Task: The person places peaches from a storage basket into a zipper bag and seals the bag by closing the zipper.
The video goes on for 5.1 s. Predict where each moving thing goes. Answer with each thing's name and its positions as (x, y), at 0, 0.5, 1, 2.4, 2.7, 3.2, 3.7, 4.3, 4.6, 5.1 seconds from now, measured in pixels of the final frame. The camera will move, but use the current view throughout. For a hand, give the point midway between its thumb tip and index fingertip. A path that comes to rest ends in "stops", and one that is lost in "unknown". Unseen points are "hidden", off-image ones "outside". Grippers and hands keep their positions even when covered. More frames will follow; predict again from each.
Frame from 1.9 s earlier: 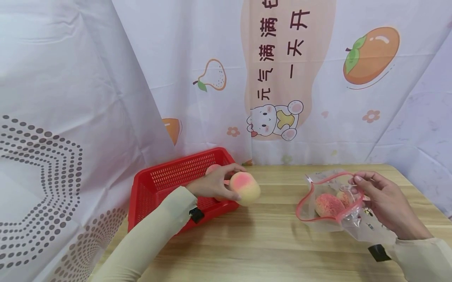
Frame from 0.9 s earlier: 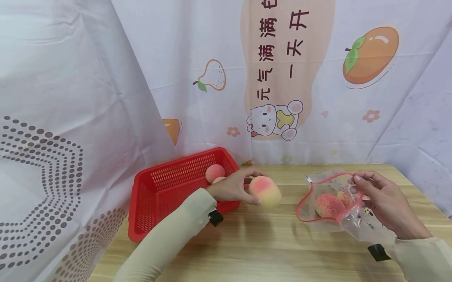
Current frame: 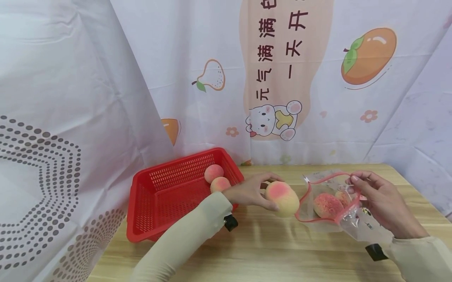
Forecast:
clear zipper bag with pink seal: (340, 205) (340, 205) (339, 208) (332, 208) (332, 208) (332, 208) (332, 208) (334, 209) (337, 207) (340, 207)
yellow and pink peach: (282, 199) (291, 202) (295, 204) (321, 220) (321, 220) (321, 220) (321, 220) (323, 220) (329, 219) (337, 223)
speckled pink peach: (327, 206) (327, 206) (327, 206) (327, 206) (327, 206) (327, 206) (327, 206) (319, 197) (318, 198) (322, 197)
left hand: (281, 196) (290, 200) (295, 202) (293, 201) (290, 209) (291, 215) (294, 221) (298, 211) (300, 196) (296, 180)
right hand: (354, 180) (352, 181) (343, 184) (342, 181) (341, 182) (341, 182) (342, 182) (349, 181) (354, 177) (377, 167)

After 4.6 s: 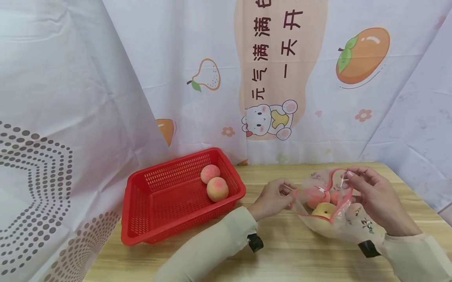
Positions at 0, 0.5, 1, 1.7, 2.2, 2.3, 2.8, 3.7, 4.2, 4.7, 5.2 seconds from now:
yellow and pink peach: (326, 218) (334, 221) (340, 223) (341, 229) stops
left hand: (296, 195) (293, 179) (293, 183) (282, 195) (267, 191) (264, 189) (246, 180) (218, 165) (216, 170) (214, 177) (214, 179)
right hand: (349, 176) (372, 165) (378, 158) (350, 170) (348, 171) (348, 171) stops

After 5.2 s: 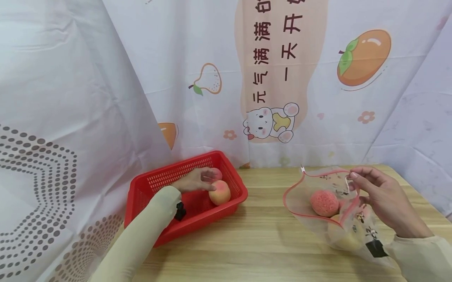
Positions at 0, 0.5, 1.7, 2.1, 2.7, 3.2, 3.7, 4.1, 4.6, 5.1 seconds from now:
yellow and pink peach: (220, 193) (220, 193) (223, 194) (219, 187) (219, 181) (228, 182) (236, 186) (245, 187) (258, 188) (273, 192)
left hand: (215, 182) (215, 189) (222, 196) (220, 187) (219, 181) (227, 182) (236, 185) (246, 186) (260, 187) (272, 190)

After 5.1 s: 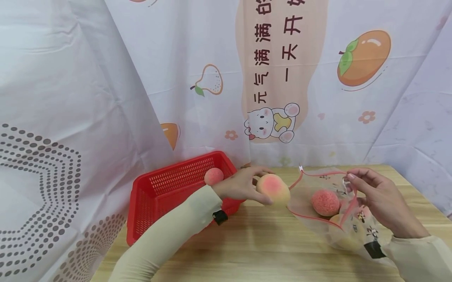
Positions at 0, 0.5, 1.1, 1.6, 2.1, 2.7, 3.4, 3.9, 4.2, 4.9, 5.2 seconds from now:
yellow and pink peach: (273, 191) (285, 194) (298, 200) (320, 213) stops
left hand: (273, 189) (287, 194) (299, 198) (271, 182) (252, 179) (234, 174) (219, 171) (214, 173) (212, 175) (216, 179) (218, 183)

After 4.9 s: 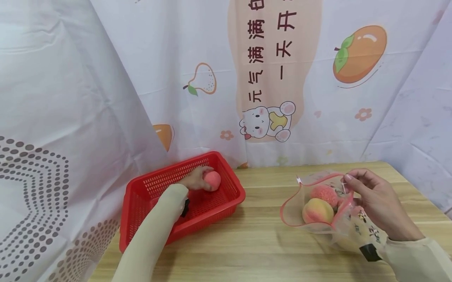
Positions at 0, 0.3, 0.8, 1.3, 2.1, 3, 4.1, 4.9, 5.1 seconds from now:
pink peach with pale underside: (211, 181) (214, 184) (214, 183) (214, 176) (219, 175) (226, 178) (238, 183) (256, 192) (264, 195)
left hand: (211, 180) (214, 184) (214, 182) (214, 174) (219, 174) (227, 177) (239, 183) (258, 192) (265, 196)

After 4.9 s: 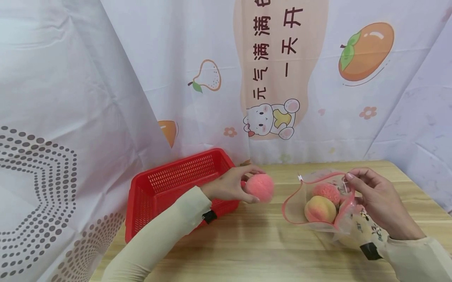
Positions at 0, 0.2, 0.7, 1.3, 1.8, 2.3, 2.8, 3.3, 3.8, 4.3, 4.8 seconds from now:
clear zipper bag with pink seal: (335, 208) (335, 209) (334, 208) (334, 208) (332, 209) (331, 210) (330, 211) (325, 209) (324, 208) (327, 205) (318, 182)
yellow and pink peach: (352, 231) (352, 231) (352, 231) (352, 231) (352, 231) (352, 231) (352, 231) hidden hidden hidden (341, 204)
pink peach with pale underside: (260, 188) (267, 191) (279, 197) (292, 203) (310, 222) (310, 222) (310, 222) (310, 222) (310, 222) (317, 217) (320, 180)
speckled pink peach: (327, 194) (327, 194) (327, 194) (327, 194) (327, 194) (327, 194) (327, 194) (327, 194) (327, 194) (321, 191) (296, 187)
left hand: (262, 189) (269, 192) (282, 199) (296, 205) (303, 196) (297, 191) (298, 191) (296, 187) (294, 186) (287, 179) (268, 159)
right hand: (349, 179) (349, 179) (348, 179) (347, 179) (346, 177) (342, 180) (343, 188) (345, 220) (332, 240) (346, 224) (369, 172)

